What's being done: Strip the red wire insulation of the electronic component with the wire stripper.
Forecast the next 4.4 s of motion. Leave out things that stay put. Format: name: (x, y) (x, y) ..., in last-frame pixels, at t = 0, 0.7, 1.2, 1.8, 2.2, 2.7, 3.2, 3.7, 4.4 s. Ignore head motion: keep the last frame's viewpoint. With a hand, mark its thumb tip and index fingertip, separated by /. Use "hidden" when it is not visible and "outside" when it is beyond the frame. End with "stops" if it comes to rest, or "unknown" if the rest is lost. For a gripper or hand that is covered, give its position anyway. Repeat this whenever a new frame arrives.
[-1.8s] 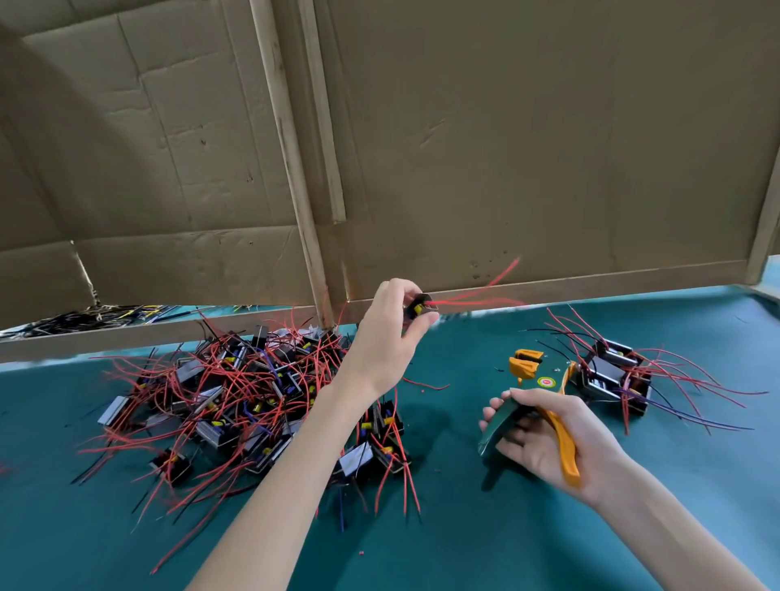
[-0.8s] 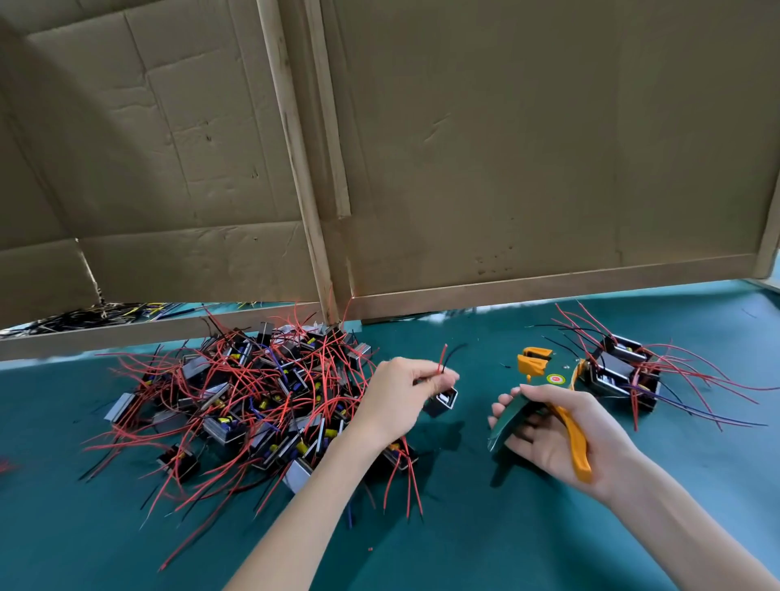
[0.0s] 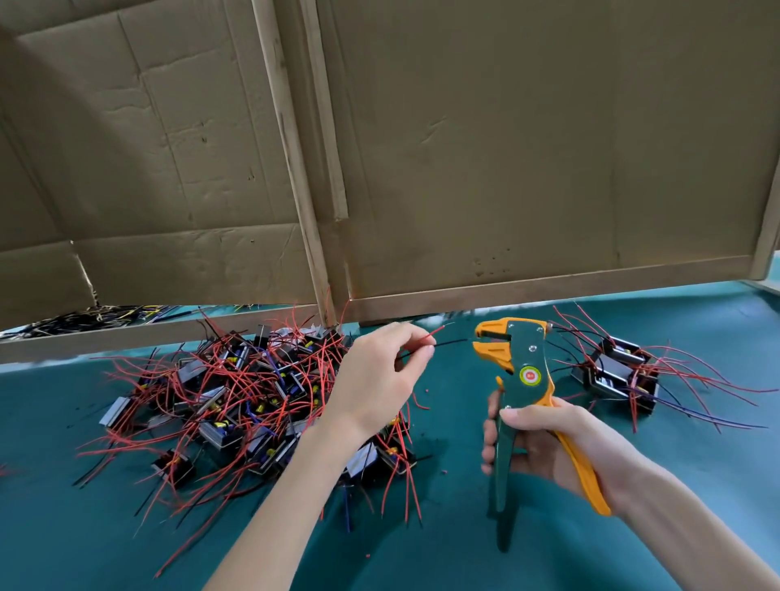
green and orange wire stripper: (528, 390) (518, 406) (514, 414) (525, 395) (513, 408) (512, 413) stops
left hand: (428, 347)/(434, 348) (440, 356)/(445, 358) (433, 359)/(432, 359) (427, 347)/(437, 334) (433, 353)/(438, 352) (440, 356)/(443, 360) (418, 340)/(434, 345) (435, 356)/(438, 353) (437, 361)/(438, 365)
right hand: (496, 427)/(480, 416) (482, 451)/(468, 439) (463, 457)/(482, 465) (482, 433)/(472, 420) (472, 454)/(464, 438) (471, 458)/(465, 446) (474, 463)/(465, 445) (472, 457)/(465, 442) (464, 465)/(467, 454)

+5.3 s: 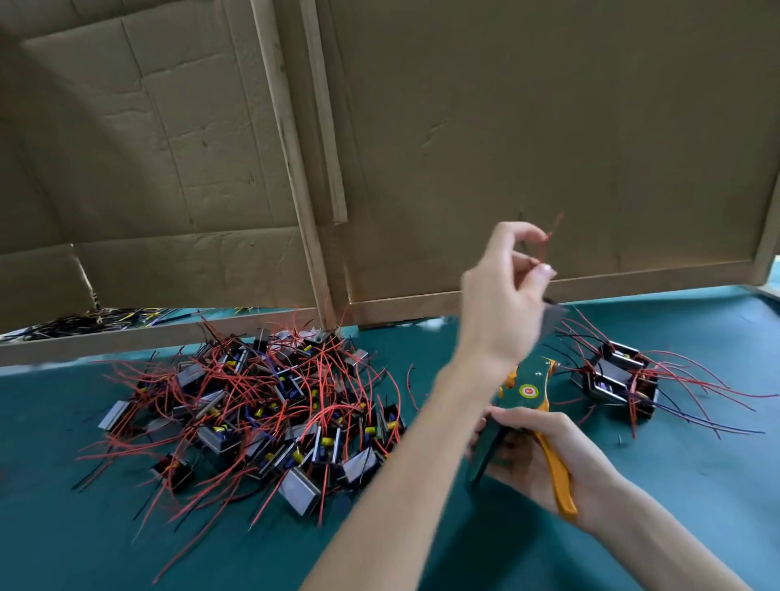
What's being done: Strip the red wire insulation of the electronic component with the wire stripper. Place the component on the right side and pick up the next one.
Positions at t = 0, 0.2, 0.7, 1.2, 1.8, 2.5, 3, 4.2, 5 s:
green and orange wire stripper: (525, 402) (522, 402) (513, 403) (499, 418) (513, 405) (516, 403) (517, 402) (512, 419) (519, 405)
small grey-black component with red wires: (551, 319) (588, 344) (685, 408) stops
small grey-black component with red wires: hidden hidden hidden hidden (391, 425) (406, 410) (355, 321) (418, 386) (401, 356)

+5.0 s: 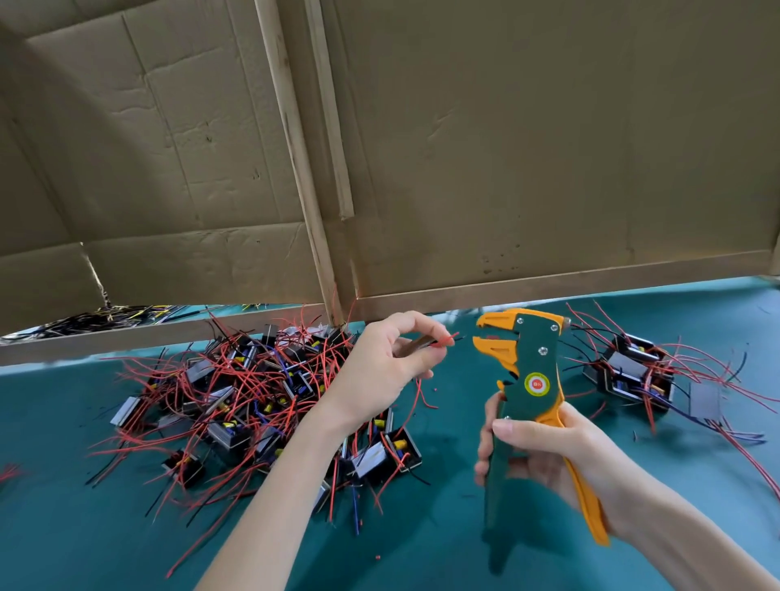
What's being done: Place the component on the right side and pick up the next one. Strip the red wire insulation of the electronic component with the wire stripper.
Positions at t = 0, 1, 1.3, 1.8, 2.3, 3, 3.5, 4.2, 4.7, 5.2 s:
green and orange wire stripper: (534, 398) (524, 415) (521, 408) (549, 397) (557, 398) (548, 400) (551, 400) (550, 399) (531, 395) (520, 403)
small grey-black component with red wires: (412, 349) (410, 359) (416, 374) (448, 333) (508, 318) (501, 319) stops
small grey-black component with red wires: (403, 450) (403, 450) (403, 450) (403, 450) (406, 453) (409, 457) (426, 402) (434, 397) (394, 347) (396, 377)
left hand: (445, 348)/(451, 342) (449, 361)/(448, 365) (447, 362)/(446, 370) (444, 329)/(451, 332) (506, 330)/(501, 317) (411, 436)/(395, 434) (412, 382)/(403, 395) (438, 369)/(445, 367) (394, 311)/(386, 308) (433, 340)/(448, 343)
right hand: (490, 440)/(479, 428) (479, 462)/(486, 459) (476, 450)/(478, 447) (508, 411)/(500, 412) (515, 412)/(511, 413) (509, 416)/(505, 418) (515, 416)/(506, 415) (515, 415)/(504, 413) (497, 434)/(485, 424) (490, 447)/(470, 434)

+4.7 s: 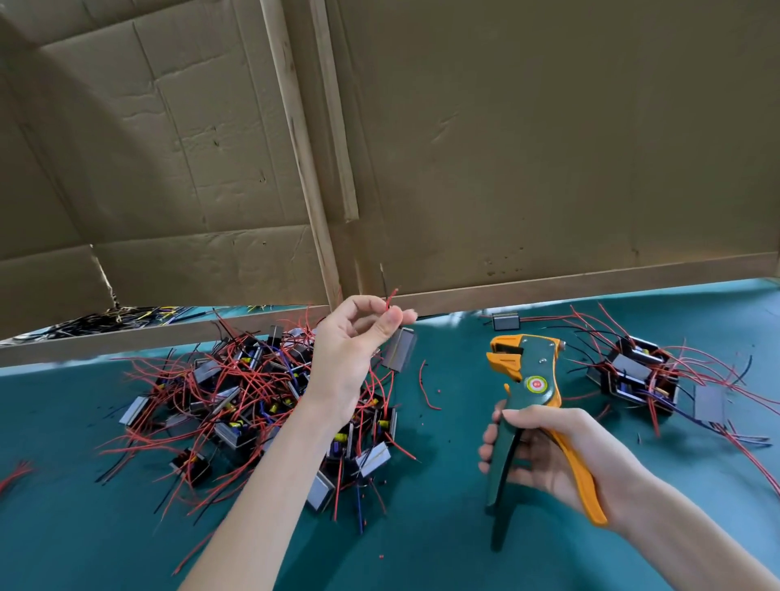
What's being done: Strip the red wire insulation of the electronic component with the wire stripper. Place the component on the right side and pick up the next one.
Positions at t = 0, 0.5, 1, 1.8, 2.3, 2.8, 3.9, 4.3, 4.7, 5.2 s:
green and orange wire stripper: (534, 397) (523, 405) (522, 413) (538, 393) (537, 394) (527, 409) (514, 417) (532, 402) (530, 373) (545, 399)
small grey-black component with red wires: (397, 349) (403, 379) (403, 390) (416, 432) (423, 411) (411, 392) (406, 402) (458, 322) (578, 341) (733, 366)
left hand: (398, 313)/(390, 310) (437, 342)/(452, 345) (446, 355)/(450, 365) (443, 391)/(436, 388) (439, 379)/(456, 372) (452, 351)/(453, 354) (440, 364)/(448, 370) (451, 274)/(461, 265) unknown
right hand: (500, 436)/(488, 425) (493, 448)/(473, 435) (484, 461)/(473, 449) (494, 416)/(488, 419) (495, 426)/(490, 423) (484, 448)/(478, 441) (468, 463)/(475, 464) (492, 432)/(483, 431) (476, 558)/(466, 549) (510, 415)/(501, 414)

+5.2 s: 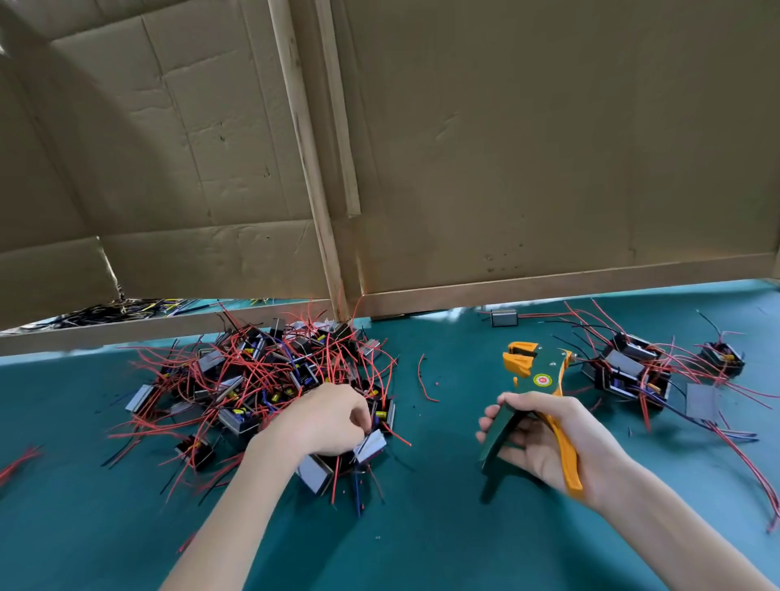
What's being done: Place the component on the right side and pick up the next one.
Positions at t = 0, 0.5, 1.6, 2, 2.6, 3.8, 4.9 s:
green and orange wire stripper: (539, 391) (536, 392) (520, 394) (506, 404) (489, 428) (495, 419) (499, 431)
small grey-black component with red wires: (369, 447) hidden (340, 367) (396, 379) (402, 379) (401, 390) (410, 410)
small grey-black component with red wires: (383, 414) (410, 431) (400, 451) stops
left hand: (350, 426)/(371, 433) (416, 428)/(418, 421) (337, 360)/(341, 355) (408, 392)/(403, 365) (407, 390)/(414, 373) (406, 393)/(413, 388) (404, 400)/(425, 395)
right hand: (504, 406)/(496, 406) (498, 409)/(488, 408) (481, 422)/(471, 417) (473, 441)/(461, 433) (451, 480)/(443, 462) (461, 466)/(452, 458) (466, 476)/(462, 465)

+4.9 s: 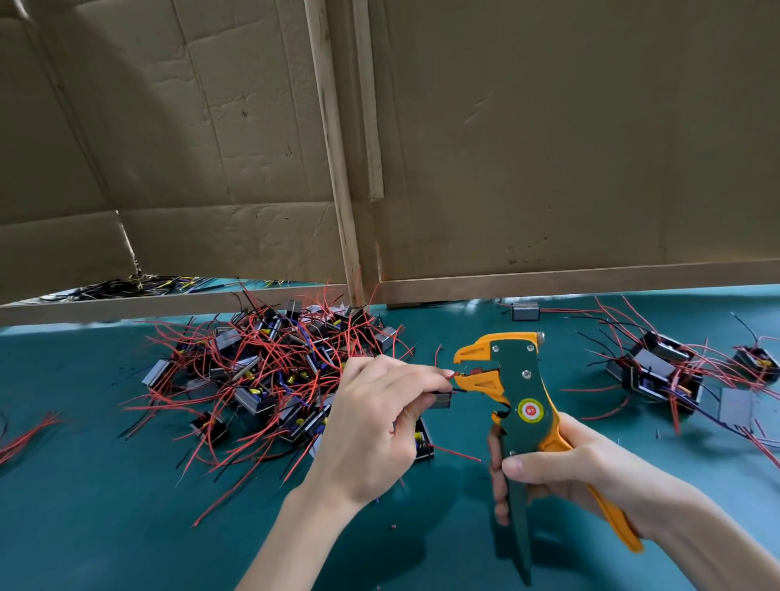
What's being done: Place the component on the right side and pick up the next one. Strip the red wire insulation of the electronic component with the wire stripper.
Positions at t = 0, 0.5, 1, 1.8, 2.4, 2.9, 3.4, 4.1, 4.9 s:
green and orange wire stripper: (529, 424) (528, 435) (520, 426) (584, 385) (581, 387) (581, 386) (580, 387) (558, 381) (543, 401)
small grey-black component with red wires: (439, 397) (432, 412) (418, 397) (541, 270) (551, 296) stops
small grey-black component with red wires: (422, 440) (422, 440) (422, 440) (422, 440) (422, 440) (431, 452) (428, 453) (433, 366) (431, 376)
left hand: (429, 387)/(450, 383) (418, 398)/(446, 400) (400, 386)/(430, 395) (516, 305)/(533, 272) (417, 417)/(418, 409) (444, 444)/(457, 443) (441, 465)/(460, 450) (447, 334)/(462, 323) (470, 336)/(473, 343)
right hand: (493, 469)/(487, 458) (497, 481)/(500, 474) (468, 474)/(494, 479) (540, 396)/(535, 398) (537, 400)/(533, 400) (539, 398)/(536, 400) (540, 397)/(535, 399) (518, 410)/(508, 407) (501, 444)/(489, 433)

